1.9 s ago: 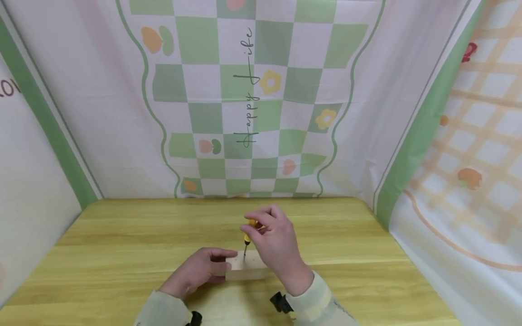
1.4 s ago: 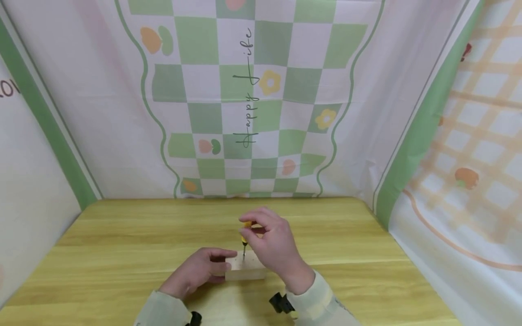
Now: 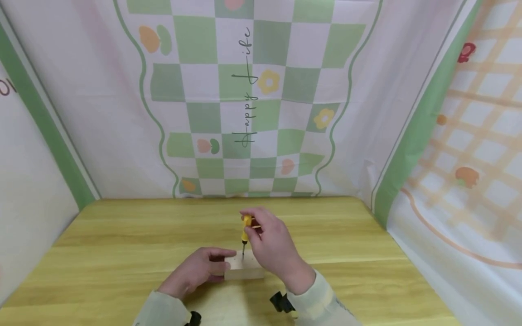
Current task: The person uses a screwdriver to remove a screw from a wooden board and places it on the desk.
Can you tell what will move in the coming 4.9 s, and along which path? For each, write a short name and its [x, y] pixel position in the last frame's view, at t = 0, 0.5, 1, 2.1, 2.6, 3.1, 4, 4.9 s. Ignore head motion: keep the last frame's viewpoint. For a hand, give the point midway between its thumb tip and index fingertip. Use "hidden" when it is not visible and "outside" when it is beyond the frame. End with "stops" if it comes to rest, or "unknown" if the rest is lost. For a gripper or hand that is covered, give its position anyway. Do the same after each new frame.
yellow screwdriver: [245, 236] [247, 235] [248, 235] [248, 234] [247, 234] [247, 233] [292, 220] [327, 267]
right hand: [253, 220] [254, 220] [251, 221] [251, 222] [251, 220] [251, 221] [305, 203] [331, 250]

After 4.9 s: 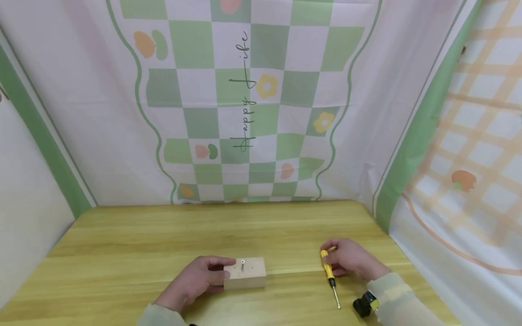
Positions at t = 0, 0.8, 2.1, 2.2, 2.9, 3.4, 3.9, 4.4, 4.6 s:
left hand: [245, 269] [244, 270] [246, 262] [245, 260] [255, 253] stops
right hand: [333, 256] [347, 220] [269, 261] stops

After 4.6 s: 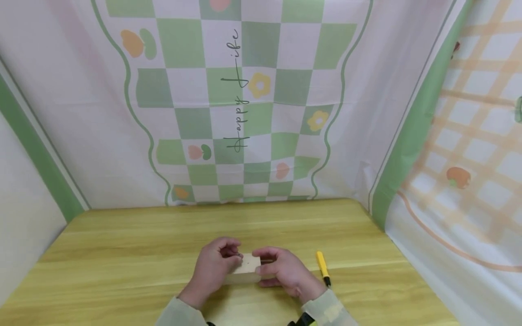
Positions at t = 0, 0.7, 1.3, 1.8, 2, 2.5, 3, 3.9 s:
left hand: [253, 252] [254, 254] [253, 258] [253, 256] [245, 250] [211, 278] [215, 298] [212, 296]

